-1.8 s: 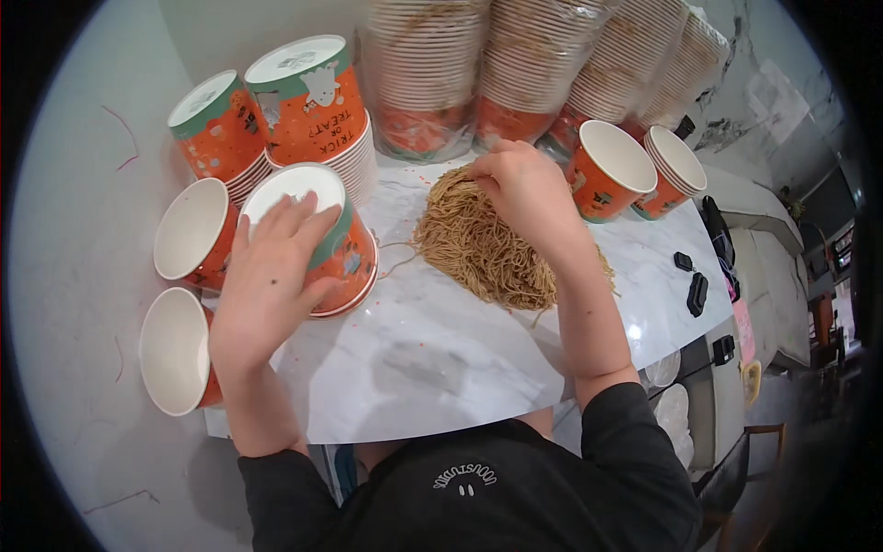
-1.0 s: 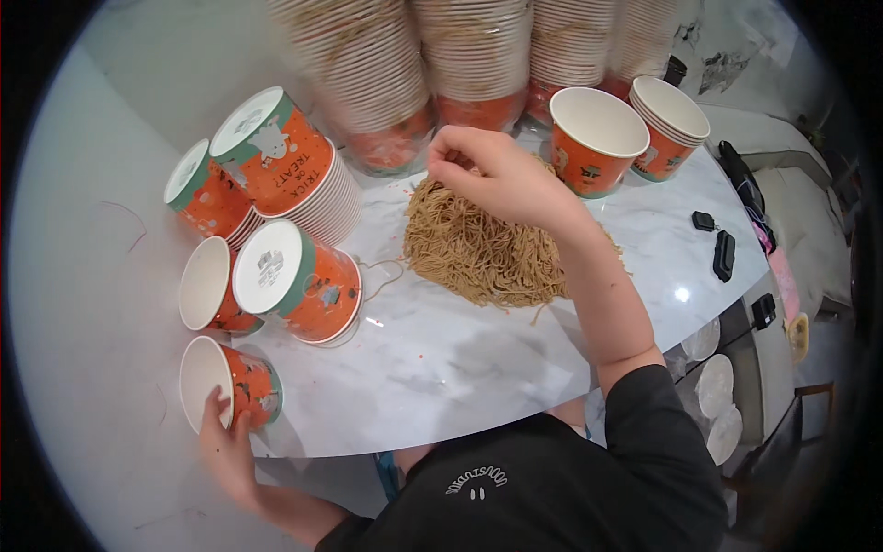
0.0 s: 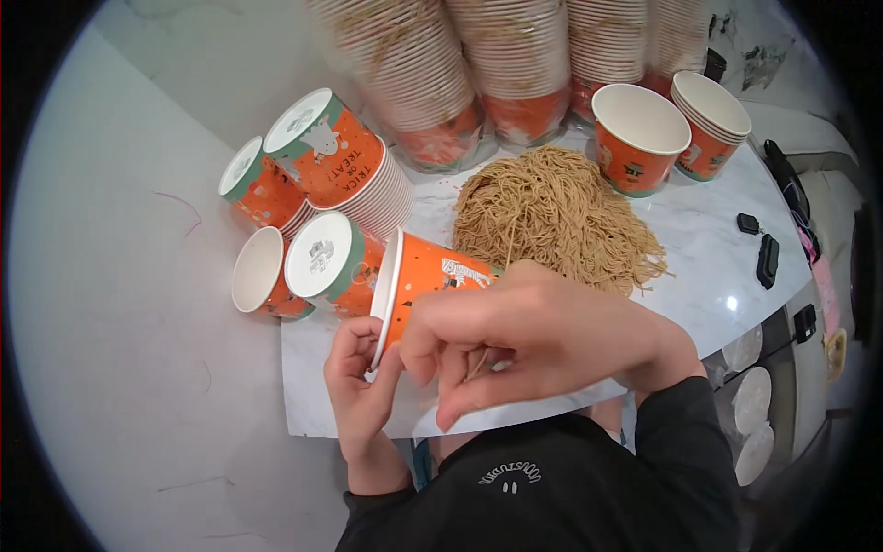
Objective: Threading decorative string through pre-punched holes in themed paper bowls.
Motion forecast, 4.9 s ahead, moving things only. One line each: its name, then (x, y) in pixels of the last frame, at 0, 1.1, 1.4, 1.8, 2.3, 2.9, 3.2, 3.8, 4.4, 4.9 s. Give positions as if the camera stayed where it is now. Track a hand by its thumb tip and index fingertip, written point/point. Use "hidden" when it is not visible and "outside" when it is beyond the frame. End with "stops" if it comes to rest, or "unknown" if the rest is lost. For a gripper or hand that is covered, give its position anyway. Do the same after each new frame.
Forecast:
orange Halloween paper bowl: (430, 287) (421, 319) (427, 314) (425, 312) (424, 321) (421, 334) (430, 332) (465, 380) (465, 369) (443, 346)
piece of tan twine: (479, 364) hidden hidden hidden hidden (419, 284) (419, 268) (398, 268) (378, 268) (400, 251)
left hand: (400, 343)/(383, 325) (412, 345)/(392, 287) (407, 339)/(396, 284) (399, 326)/(397, 281) (396, 318)/(402, 286) (385, 310)/(383, 308) (397, 283)/(394, 282) (396, 249)/(432, 263) (328, 216)/(352, 204) (344, 219)/(359, 208)
right hand: (444, 379)/(449, 352) (425, 293)/(421, 280) (426, 288)/(424, 276) (429, 294)/(432, 277) (429, 299)/(437, 287) (460, 275)/(450, 261) (460, 260)/(446, 253) (418, 325)/(417, 316) (420, 320)/(414, 310) (428, 255)/(431, 252)

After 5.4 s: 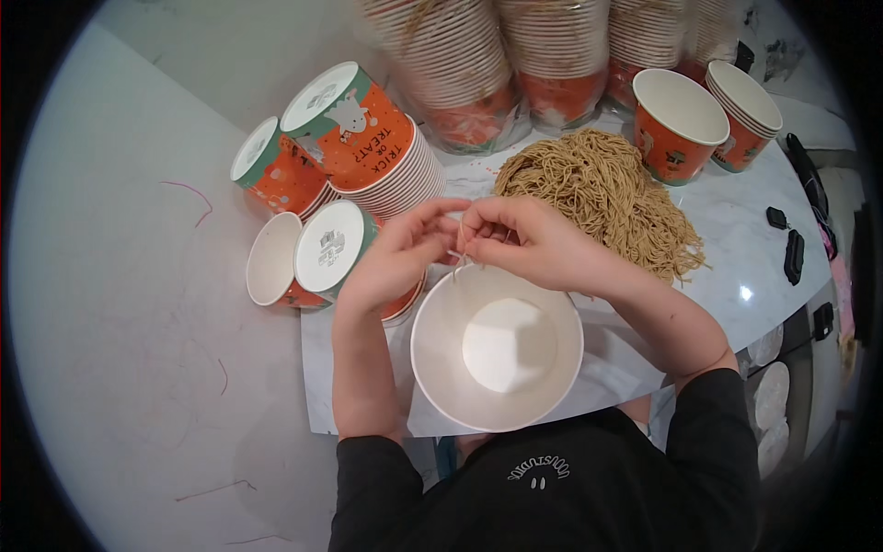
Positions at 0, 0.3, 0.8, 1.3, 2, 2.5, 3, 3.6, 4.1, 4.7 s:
orange Halloween paper bowl: (498, 345) (499, 344) (501, 335) (510, 332) (505, 338) (505, 339) (502, 340) (503, 335) stops
piece of tan twine: (459, 255) (466, 245) (469, 234) (461, 232) (478, 234) (475, 250) (468, 256) (471, 246) (470, 235) (474, 235)
left hand: (449, 232)/(465, 199) (463, 255)/(471, 217) (465, 242)/(465, 213) (453, 235)/(463, 229) (461, 244)/(464, 219) (464, 242)/(466, 229) (454, 239)/(458, 227) (459, 240)/(456, 228) (464, 232)/(457, 223) (470, 232)/(461, 224)
right hand: (469, 250)/(469, 250) (473, 242)/(473, 244) (479, 230)/(479, 233) (472, 226)/(467, 232) (475, 240)/(475, 228) (487, 247)/(486, 232) (491, 254)/(484, 246) (485, 234)/(481, 223) stops

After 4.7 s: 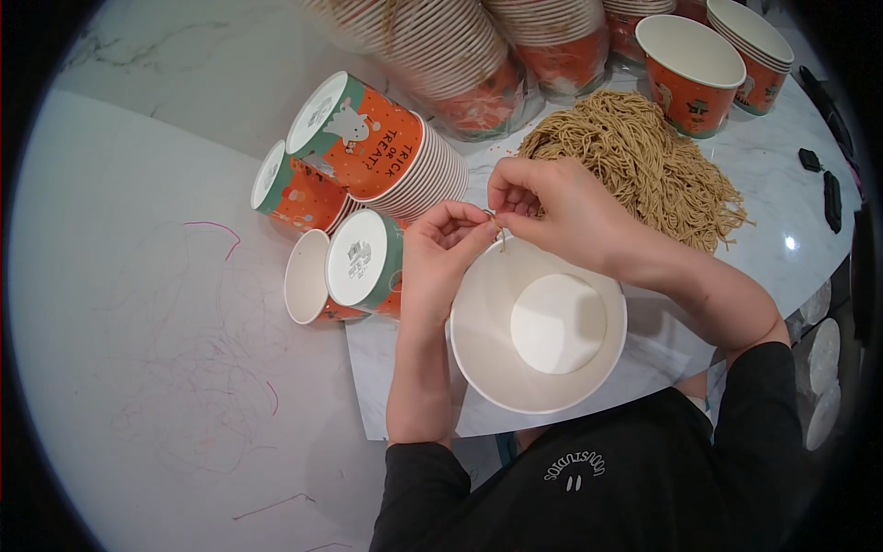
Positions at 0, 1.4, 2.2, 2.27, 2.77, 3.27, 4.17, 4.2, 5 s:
piece of tan twine: (498, 228) (488, 230) (484, 243) (482, 243) (491, 246) (485, 240) (496, 242) (494, 236) (503, 199)
left hand: (494, 224)/(484, 217) (474, 232)/(484, 233) (460, 242)/(460, 237) (457, 242)/(457, 237) (481, 243)/(475, 218) (474, 242)/(460, 211) (491, 248)/(466, 218) (493, 249)/(468, 219) (512, 249)/(504, 238)
right hand: (508, 220)/(506, 208) (501, 238)/(503, 214) (509, 250)/(495, 225) (510, 251)/(496, 226) (503, 252)/(508, 238) (507, 254)/(513, 241) (504, 230)/(500, 221) (506, 224)/(504, 216) (511, 170)/(511, 161)

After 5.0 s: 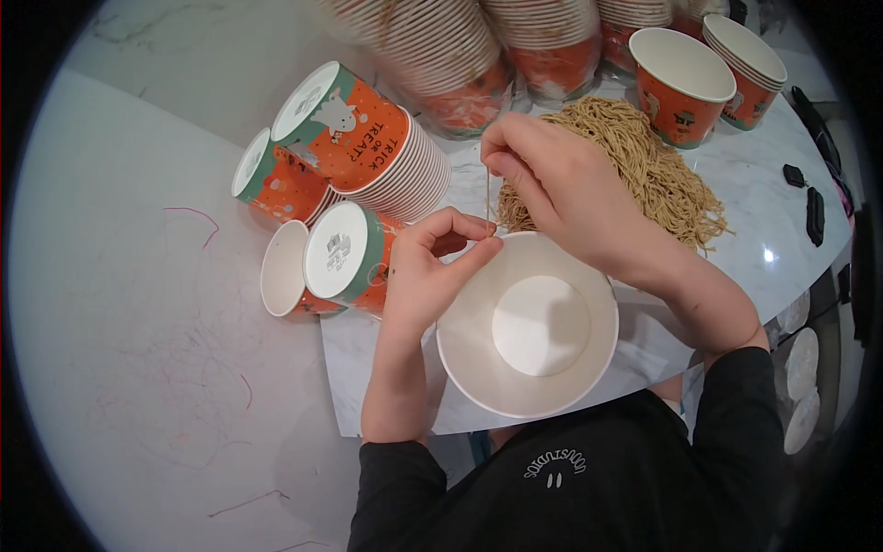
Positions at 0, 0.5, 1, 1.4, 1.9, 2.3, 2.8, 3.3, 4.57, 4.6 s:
orange Halloween paper bowl: (528, 324) (525, 312) (534, 313) (534, 325) (489, 270) (489, 270) (489, 270) (489, 270) (537, 286) (537, 287)
piece of tan twine: (488, 196) (490, 211) (492, 226) (491, 208) (466, 201) (474, 170) (394, 234) (412, 230) hidden hidden
left hand: (494, 246)/(486, 235) (483, 236)/(481, 217) (482, 238)/(479, 222) (496, 249)/(490, 240) (467, 239)/(463, 223) (473, 284)/(499, 286) (356, 250)/(372, 249) (452, 280)/(452, 308) (458, 323)/(473, 225) (454, 325)/(470, 227)
right hand: (499, 167)/(499, 157) (495, 276)/(480, 259) (500, 220)/(498, 207) (494, 190)/(503, 173) (523, 122)/(469, 151) (524, 107)/(485, 144) (505, 152)/(507, 122) (478, 294)/(472, 278) (543, 282)/(512, 286) (542, 281)/(512, 286)

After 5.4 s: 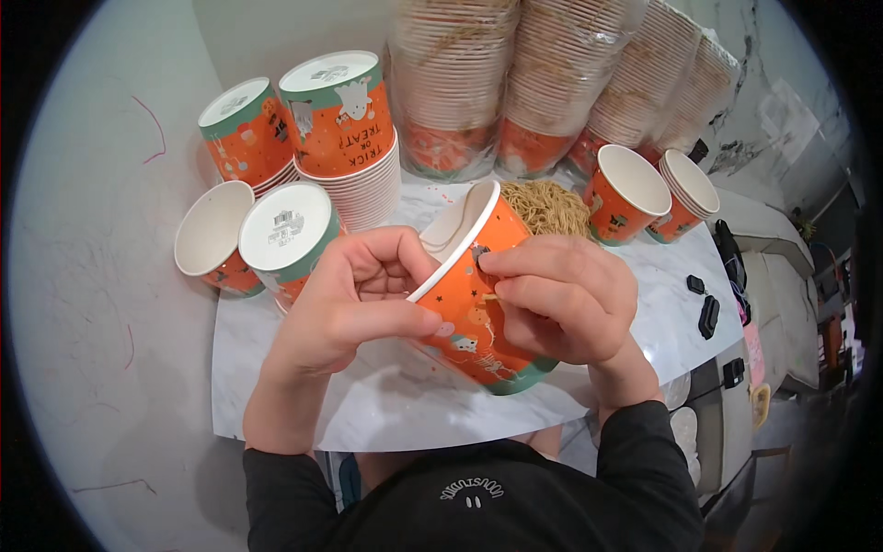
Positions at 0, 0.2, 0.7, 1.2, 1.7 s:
orange Halloween paper bowl: (480, 297) (477, 299) (470, 292) (459, 296) (455, 298)
piece of tan twine: (458, 224) (461, 226) (453, 209) (477, 255) (470, 272)
left hand: (429, 322)/(436, 284) (447, 297)/(452, 258) (466, 293)/(471, 243) (455, 272)/(472, 250) (447, 275)/(457, 276)
right hand: (500, 294)/(504, 285) (507, 275)/(511, 262) (510, 283)/(501, 263) (500, 284)/(491, 262) (500, 280)/(486, 255)

